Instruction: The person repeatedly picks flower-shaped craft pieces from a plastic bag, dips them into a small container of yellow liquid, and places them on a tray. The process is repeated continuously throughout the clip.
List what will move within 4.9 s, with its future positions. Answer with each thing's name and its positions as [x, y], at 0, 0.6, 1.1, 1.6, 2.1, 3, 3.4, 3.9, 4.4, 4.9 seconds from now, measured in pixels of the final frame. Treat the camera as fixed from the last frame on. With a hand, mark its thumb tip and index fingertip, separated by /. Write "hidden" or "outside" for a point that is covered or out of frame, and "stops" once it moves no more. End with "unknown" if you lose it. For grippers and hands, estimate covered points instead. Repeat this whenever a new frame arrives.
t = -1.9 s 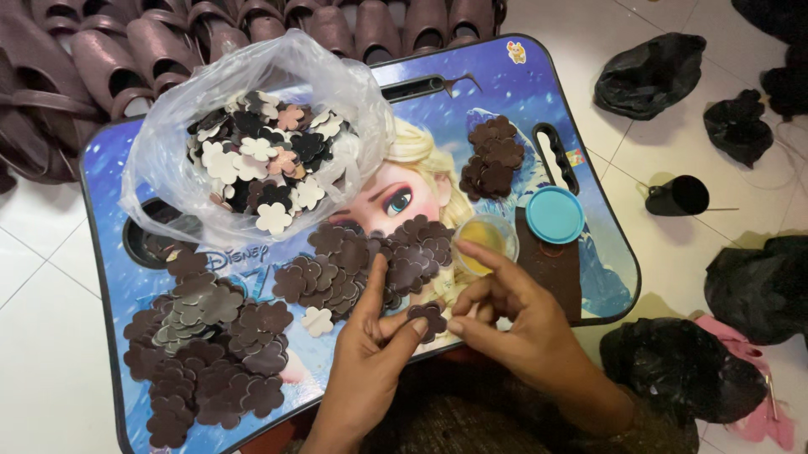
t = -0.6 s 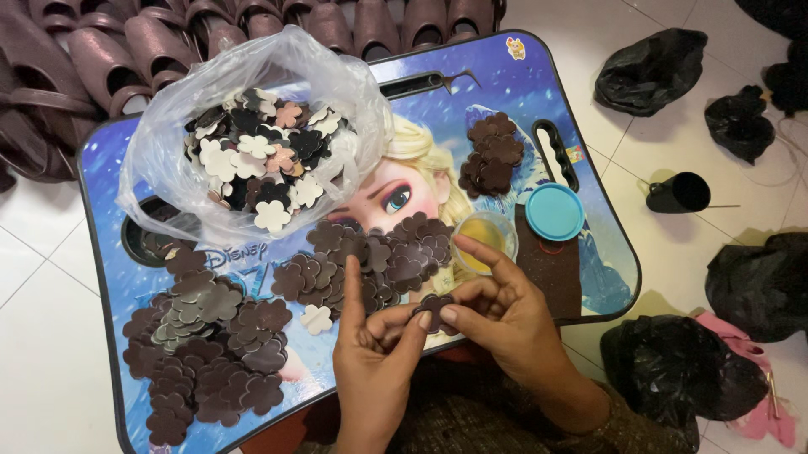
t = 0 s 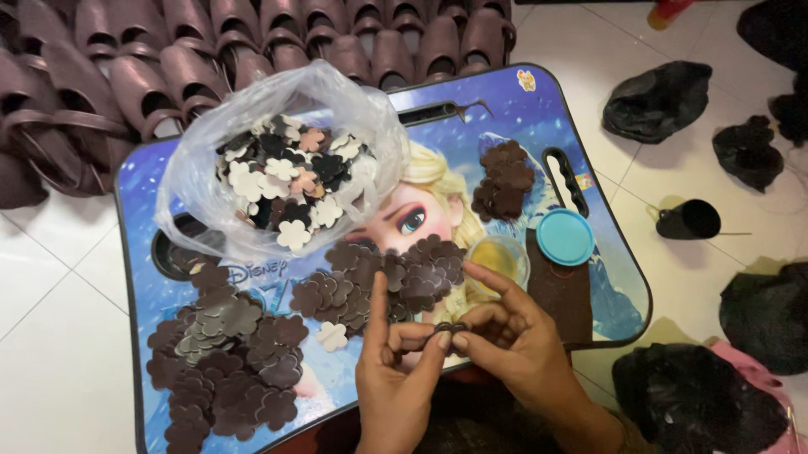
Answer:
brown flower cutout: [451, 332] [499, 250] [522, 197] hidden hidden hidden hidden hidden hidden hidden
brown flower cutout with white back: hidden hidden hidden [298, 226] [374, 284] [407, 312] [411, 306] [440, 324] [441, 325] [453, 349]
left hand: [444, 338]/[376, 281] [348, 254]/[333, 235] [285, 216]/[265, 211] [275, 224]/[274, 222] [360, 282]/[353, 270] [400, 313]/[374, 274] [404, 315]/[372, 271] [421, 332]/[389, 280] [418, 330]/[383, 278] [428, 339]/[409, 286]
right hand: [460, 343]/[468, 267] [512, 255]/[534, 183] [533, 197]/[562, 137] [534, 228]/[558, 175] [482, 306]/[498, 265] [488, 332]/[508, 290] [489, 353]/[511, 320] [469, 348]/[447, 322] [481, 362]/[459, 337] [475, 352]/[491, 319]

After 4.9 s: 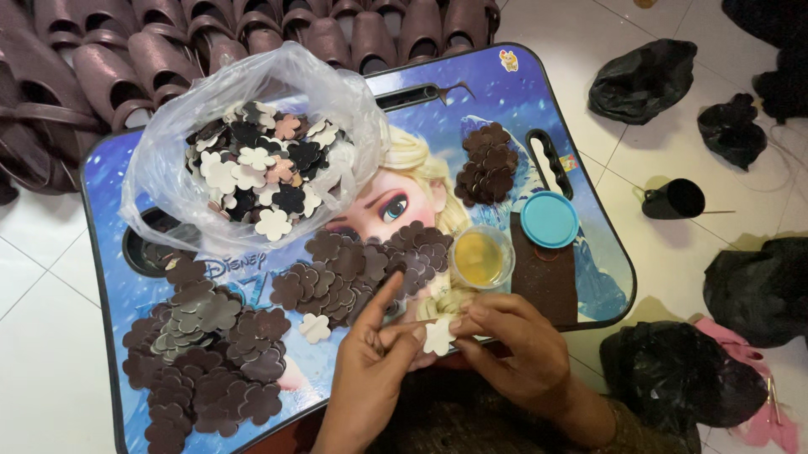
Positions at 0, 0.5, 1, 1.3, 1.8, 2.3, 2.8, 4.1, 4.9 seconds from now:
brown flower cutout with white back: [438, 335] [446, 311] [439, 325] [441, 327] [435, 326] [427, 319] [425, 325] [424, 326] [433, 317]
brown flower cutout: hidden [345, 255] [404, 306] [420, 314] [424, 320] hidden hidden hidden hidden
left hand: [414, 326]/[394, 273] [351, 263]/[332, 242] [392, 300]/[388, 287] [390, 312]/[397, 277] [382, 313]/[396, 278] [378, 317]/[391, 278] [383, 317]/[376, 273] [418, 326]/[377, 277] [423, 333]/[351, 279]
right hand: [460, 337]/[474, 304] [468, 319]/[489, 268] [463, 326]/[475, 255] [463, 327]/[472, 254] [456, 324]/[467, 249] [449, 321]/[471, 247] [448, 325]/[466, 246] [447, 324]/[463, 252] [449, 345]/[466, 253]

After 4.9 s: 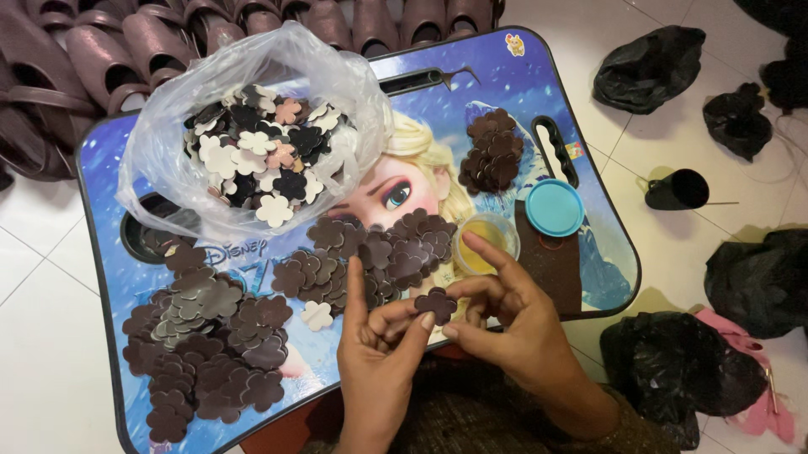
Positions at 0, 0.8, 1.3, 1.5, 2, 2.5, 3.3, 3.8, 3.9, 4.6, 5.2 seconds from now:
brown flower cutout with white back: [436, 305] [441, 307] [436, 310] [431, 308] [441, 300] [504, 151] hidden hidden hidden hidden hidden
left hand: [426, 320]/[353, 266] [425, 318]/[363, 264] [428, 317]/[367, 259] [424, 316]/[362, 260] [434, 308]/[363, 244] [233, 179]/[221, 167] [250, 186]/[253, 188] [294, 112]/[300, 110] [293, 104]/[298, 94] [280, 160]/[279, 115] [293, 198]/[278, 174]
right hand: [452, 332]/[470, 241] [454, 312]/[465, 242] [452, 309]/[462, 240] [453, 305]/[464, 235] [454, 302]/[463, 223] [521, 156]/[573, 86] [502, 248]/[506, 213] [503, 252]/[510, 220] [503, 253]/[510, 221] [504, 254]/[509, 221] [484, 272]/[498, 235]

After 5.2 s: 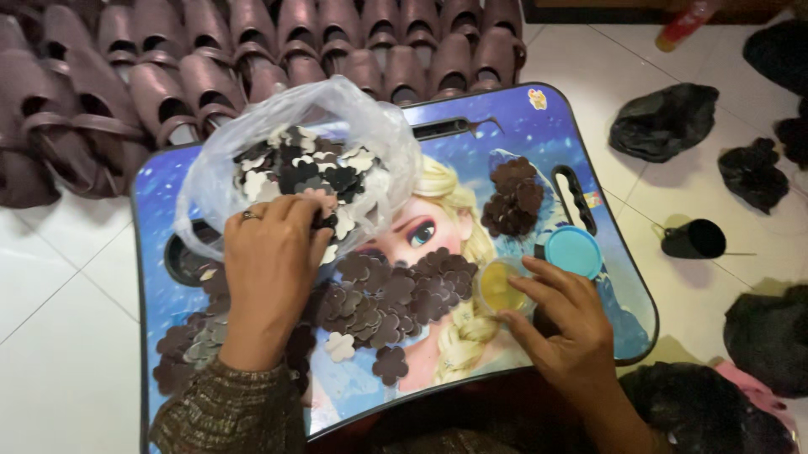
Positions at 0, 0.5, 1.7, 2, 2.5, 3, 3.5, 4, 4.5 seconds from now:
dark flower cutout with white back: hidden [304, 220] [409, 351] [418, 338] hidden hidden hidden hidden hidden
left hand: [325, 233]/[314, 210] [304, 211]/[297, 197] [408, 351]/[388, 322] [399, 346]/[390, 312] [289, 248]/[279, 217] [356, 162]/[343, 145] [367, 171]/[342, 135] [291, 162]/[292, 145] [299, 217]/[305, 194]
right hand: [503, 314]/[518, 279] [476, 331]/[499, 284] [489, 357]/[515, 324] [500, 377]/[503, 344] [508, 321]/[520, 298] [510, 320]/[521, 293] [504, 317]/[514, 291] [520, 312]/[530, 289] [518, 311]/[528, 289]

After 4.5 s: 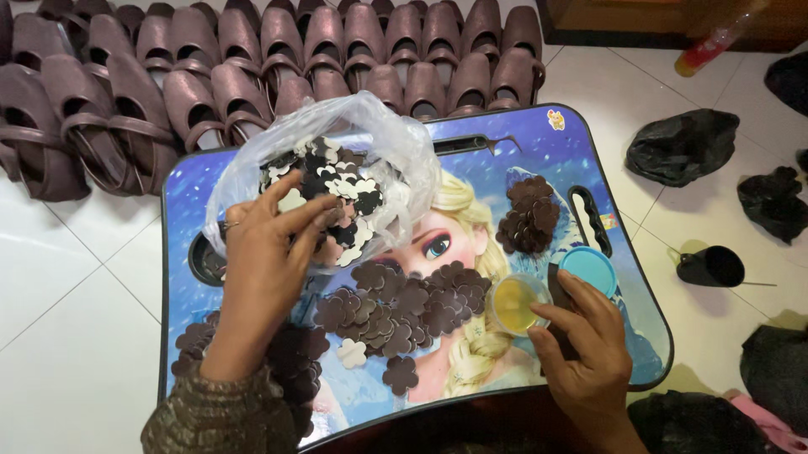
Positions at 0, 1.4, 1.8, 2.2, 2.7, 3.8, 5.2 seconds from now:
brown flower cutout with white back: hidden [334, 227] [420, 318] [403, 323] [453, 353] [456, 360] [475, 380]
left hand: [321, 224]/[328, 202] [322, 218]/[324, 225] [414, 314]/[415, 308] [395, 322]/[396, 316] [439, 365]/[431, 316] [433, 368]/[421, 316] [403, 355]/[393, 337]
right hand: [531, 328]/[542, 306] [521, 330]/[532, 306] [516, 338]/[525, 313] [514, 344]/[525, 316] [501, 384]/[479, 362] [481, 396]/[463, 372] [494, 389]/[506, 345]

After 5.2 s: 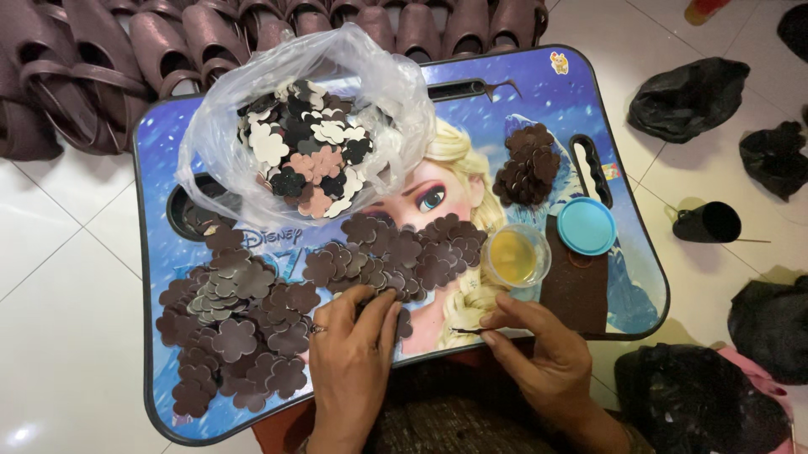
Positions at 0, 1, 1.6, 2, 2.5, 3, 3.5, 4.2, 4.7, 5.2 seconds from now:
brown flower cutout with white back: [470, 330] [452, 338] [446, 350] [443, 351] [438, 343] [437, 341] [442, 342] [447, 348] [450, 346] [456, 337]
brown flower cutout: [374, 295] [433, 324] hidden hidden hidden hidden hidden hidden hidden hidden
left hand: [397, 307]/[387, 289] [419, 336]/[420, 294] [398, 325]/[411, 289] [395, 327]/[409, 289] [433, 348]/[397, 289] [434, 344]/[396, 288] [434, 345]/[377, 288] [439, 352]/[379, 288] [443, 354]/[384, 285] [448, 358]/[388, 290]
right hand: [489, 339]/[502, 296] [476, 337]/[481, 284] [466, 346]/[469, 275] [464, 348]/[468, 277] [460, 347]/[476, 276] [453, 355]/[462, 287] [456, 352]/[462, 283] [473, 344]/[479, 278] [467, 347]/[483, 274] [471, 340]/[488, 267]

